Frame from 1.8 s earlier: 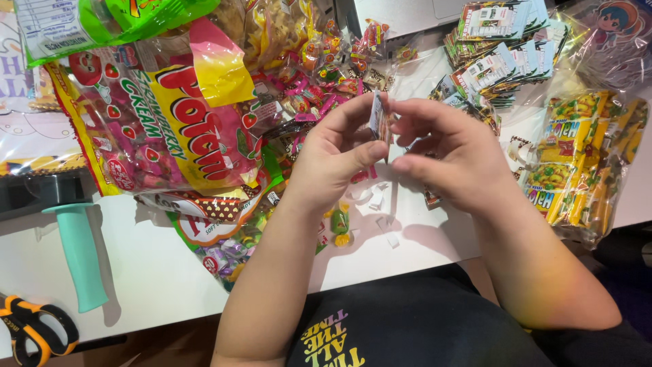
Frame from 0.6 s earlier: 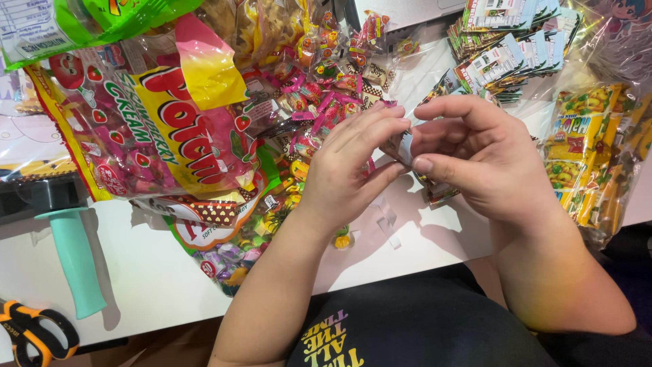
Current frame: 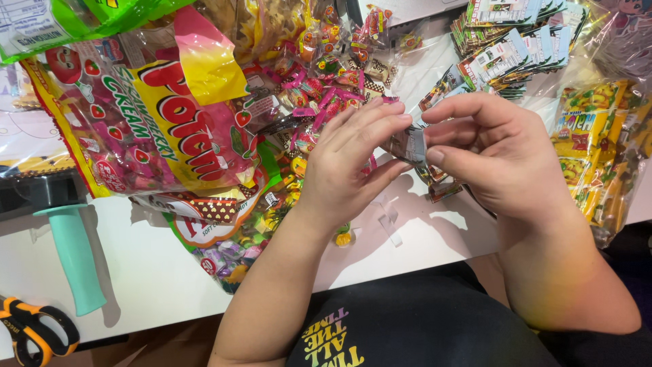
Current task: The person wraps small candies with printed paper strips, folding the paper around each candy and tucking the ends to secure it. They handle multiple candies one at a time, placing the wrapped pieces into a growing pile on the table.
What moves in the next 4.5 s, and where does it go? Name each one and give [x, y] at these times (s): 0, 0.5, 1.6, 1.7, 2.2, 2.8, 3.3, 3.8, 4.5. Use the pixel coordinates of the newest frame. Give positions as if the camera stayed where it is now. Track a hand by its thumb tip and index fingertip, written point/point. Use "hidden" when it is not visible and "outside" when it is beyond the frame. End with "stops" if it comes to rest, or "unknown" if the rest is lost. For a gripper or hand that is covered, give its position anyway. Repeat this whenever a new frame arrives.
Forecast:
light blue printed paper candy sleeve: [409, 145] [412, 139] [401, 200] [401, 204] [406, 188] [411, 180] [408, 160] [393, 127] [344, 104]
left hand: [410, 161]/[405, 120] [395, 134]/[405, 116] [406, 225]/[419, 185] [405, 230]/[420, 189] [410, 211]/[425, 165] [411, 208]/[424, 182] [403, 186]/[421, 151] [395, 163]/[397, 113] [360, 120]/[336, 78]
right hand: [430, 156]/[431, 119] [429, 143]/[429, 100] [429, 219]/[416, 209] [429, 231]/[416, 213] [417, 200]/[431, 200] [413, 195]/[445, 196] [417, 172]/[437, 177] [444, 128]/[434, 112] [373, 115]/[382, 87]

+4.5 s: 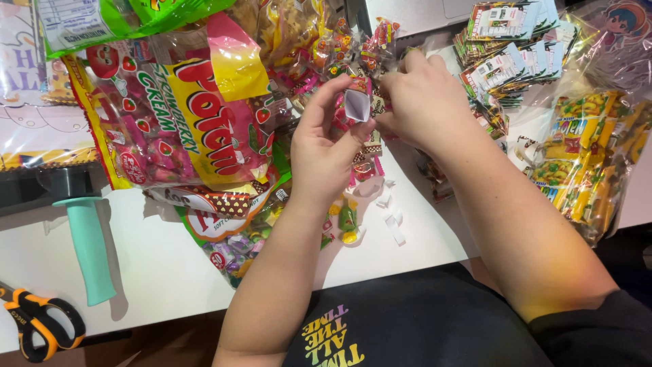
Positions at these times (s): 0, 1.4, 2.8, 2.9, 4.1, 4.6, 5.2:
light blue printed paper candy sleeve: [356, 106] [422, 179] [383, 147] [382, 142] [382, 126] [383, 126] [384, 139]
brown and cream checkered candy: hidden [449, 125] hidden hidden [390, 116] hidden hidden
left hand: [370, 122]/[349, 82] [399, 203]/[427, 178] [366, 152]/[390, 134] [365, 146]/[389, 130] [360, 122]/[380, 108] [366, 129]/[382, 110] [373, 153]/[375, 113]
right hand: [379, 120]/[388, 94] [476, 118]/[485, 95] [382, 162]/[396, 146] [379, 158]/[398, 145] [395, 141]/[414, 66] [406, 111]/[418, 64] [420, 164]/[431, 131]

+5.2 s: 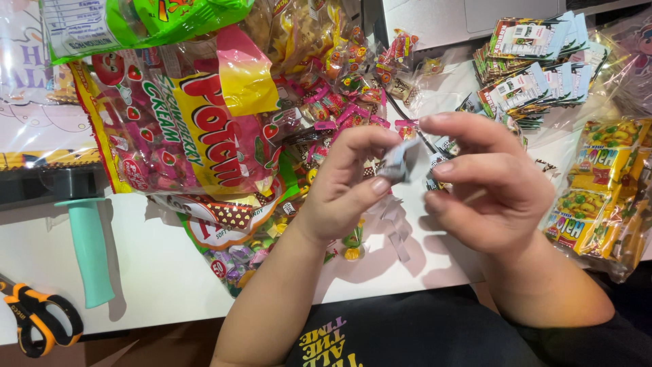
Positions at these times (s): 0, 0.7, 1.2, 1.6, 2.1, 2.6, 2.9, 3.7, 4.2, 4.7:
light blue printed paper candy sleeve: [395, 163] [411, 160] [414, 155] [421, 148] [419, 150] [418, 154] [415, 150] [372, 130] [413, 195] [416, 190]
left hand: [383, 178]/[388, 135] [408, 176]/[407, 137] [407, 168]/[412, 138] [408, 149]/[413, 135] [397, 154]/[416, 135] [400, 153]/[415, 138] [395, 149]/[410, 133] [358, 142]/[378, 110] [392, 203]/[419, 172] [397, 195]/[419, 171]
right hand: [433, 195]/[447, 163] [425, 183]/[416, 155] [430, 159]/[410, 151] [428, 148]/[430, 137] [422, 142]/[424, 139] [433, 141]/[427, 144] [439, 144]/[432, 150] [429, 187]/[413, 190] [420, 217]/[429, 196] [419, 212]/[432, 197]

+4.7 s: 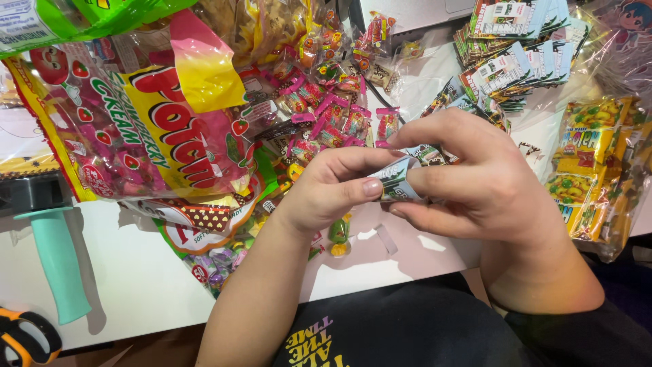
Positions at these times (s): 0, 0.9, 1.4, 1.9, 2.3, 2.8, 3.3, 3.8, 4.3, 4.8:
light blue printed paper candy sleeve: [395, 181] [383, 149] [379, 140] [379, 145] [379, 145] [380, 145] [382, 138] [370, 141] [362, 137] [382, 141]
left hand: [377, 188]/[399, 161] [358, 159]/[389, 127] [355, 148]/[377, 118] [353, 152]/[374, 122] [355, 152]/[372, 125] [353, 151]/[370, 123] [359, 147]/[374, 123] [357, 129]/[358, 131] [354, 128]/[352, 131] [363, 131]/[364, 132]
right hand: [398, 205]/[412, 188] [393, 169]/[422, 77] [384, 152]/[416, 77] [380, 152]/[417, 76] [382, 151]/[416, 76] [382, 147]/[417, 76] [386, 135]/[427, 63] [373, 133]/[391, 73] [367, 125]/[384, 84] [386, 107]/[382, 87]

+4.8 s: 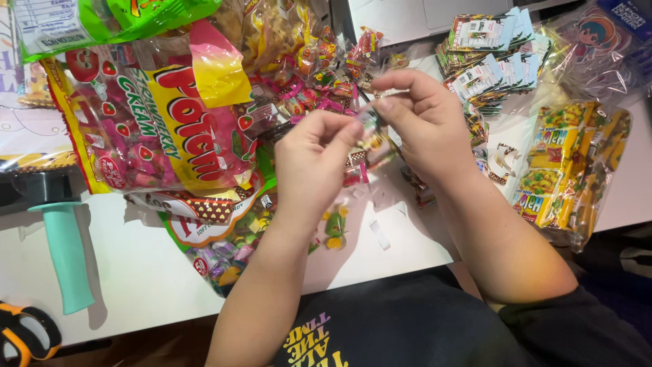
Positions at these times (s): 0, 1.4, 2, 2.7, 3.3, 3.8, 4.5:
light blue printed paper candy sleeve: [375, 135] [378, 144] [381, 116] [389, 142] [383, 117] [380, 126] [391, 120]
left hand: [357, 126]/[359, 127] [356, 132]/[360, 132] [375, 148]/[375, 150] [364, 159]/[372, 168] [384, 144]/[387, 145] [363, 105]/[370, 115] [365, 105]/[371, 110]
right hand: [378, 104]/[374, 88] [387, 144]/[401, 109] [388, 143]/[395, 124] [394, 166]/[371, 128] [390, 142]/[399, 116] [391, 148]/[395, 127] [405, 135]/[407, 113]

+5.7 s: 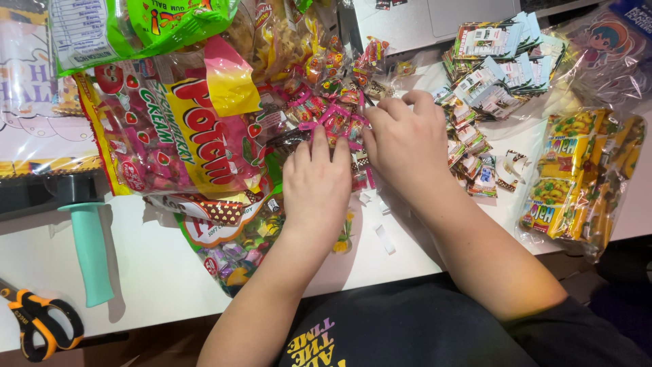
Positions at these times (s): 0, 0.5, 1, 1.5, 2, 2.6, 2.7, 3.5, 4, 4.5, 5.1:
left hand: [339, 156]/[340, 140] [334, 150]/[336, 140] [336, 143]/[337, 133] [345, 154]/[334, 129] [345, 152]/[342, 133] [350, 145]/[352, 119] [347, 143]/[351, 121] [343, 142]/[345, 133] [334, 144]/[339, 138] [349, 140]/[349, 123] [341, 101]/[345, 96]
right hand: [366, 126]/[370, 114] [362, 141]/[371, 122] [355, 143]/[371, 123] [360, 140]/[369, 121] [372, 132]/[373, 125] [360, 143]/[354, 123] [360, 143]/[354, 124] [363, 139]/[356, 119] [372, 129]/[368, 110] [361, 138]/[356, 118] [362, 138]/[358, 121]

